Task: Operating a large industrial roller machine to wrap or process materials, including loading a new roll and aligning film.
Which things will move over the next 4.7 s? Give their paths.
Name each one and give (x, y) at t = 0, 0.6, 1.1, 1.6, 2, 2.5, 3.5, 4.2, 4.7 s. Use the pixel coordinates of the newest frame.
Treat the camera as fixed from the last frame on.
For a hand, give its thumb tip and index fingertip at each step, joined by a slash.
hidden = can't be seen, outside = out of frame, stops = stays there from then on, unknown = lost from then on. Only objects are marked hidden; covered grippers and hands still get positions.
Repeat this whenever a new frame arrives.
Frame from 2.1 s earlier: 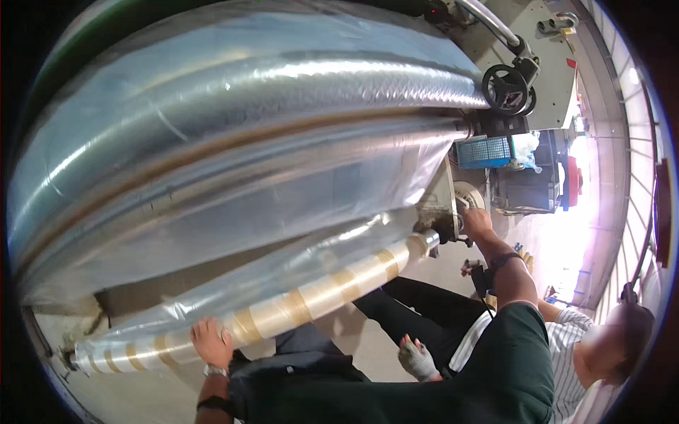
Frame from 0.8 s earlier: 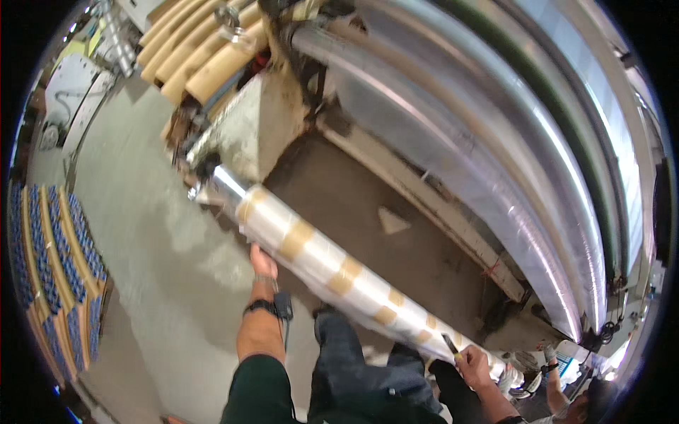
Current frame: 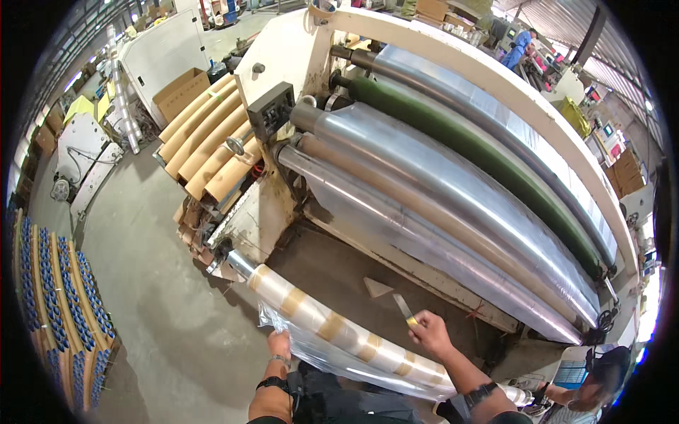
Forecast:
film roll on cardboard core with brown tape bands: (348, 336) (354, 340) (354, 340) (354, 340) (354, 340) (392, 348) (361, 337) (393, 358) (402, 361)
yellow utility knife: (407, 314) (280, 114) (273, 106) hidden hidden hidden hidden hidden hidden
loose sheet of clear plastic film: (339, 363) (332, 360) (330, 357) (338, 362) (353, 367) (383, 382) (333, 366) (367, 389) (370, 386)
left hand: (287, 331)/(286, 331) (301, 340)/(301, 340) (296, 339)/(296, 339) (294, 333)/(292, 332) (283, 332)/(279, 331) (287, 315)/(285, 321) (279, 340)/(274, 349) (274, 343)/(264, 352) (260, 344)/(254, 350)
right hand: (410, 324)/(412, 327) (279, 109)/(281, 110) (270, 106)/(282, 104) (274, 169)/(278, 168) (333, 371)/(329, 375) (334, 360)/(324, 365) (351, 387)/(346, 386) (350, 395)/(339, 394) (400, 397)/(390, 394)

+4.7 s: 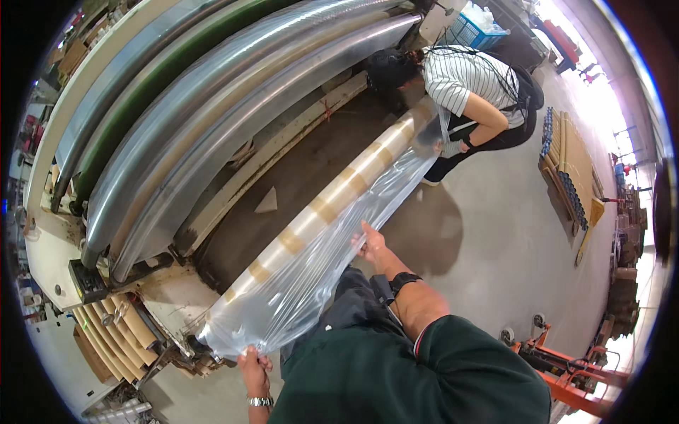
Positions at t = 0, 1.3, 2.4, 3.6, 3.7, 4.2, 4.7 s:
film roll on cardboard core with brown tape bands: (324, 209) (299, 225) stops
loose sheet of clear plastic film: (329, 254) (344, 225) (319, 310) (365, 212) (378, 199) (372, 211) (372, 211)
left hand: (250, 348)/(256, 354) (251, 333)/(256, 334) (276, 346)/(276, 345) (408, 316)/(405, 301) (418, 316)/(417, 295) (358, 354)/(350, 350) (309, 383)/(301, 381)
right hand: (363, 221)/(359, 229) (354, 231)/(351, 237) (394, 203)/(389, 207) (408, 217)/(402, 218) (412, 211)/(405, 213) (441, 242)/(436, 242) (402, 270)/(398, 268)

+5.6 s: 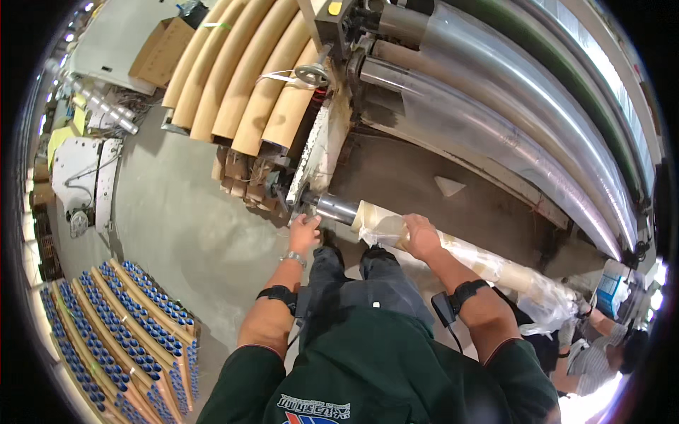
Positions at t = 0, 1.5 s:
left hand: (317, 216)/(311, 215) (283, 214)/(283, 194)
right hand: (403, 243)/(405, 219) (368, 239)/(380, 207)

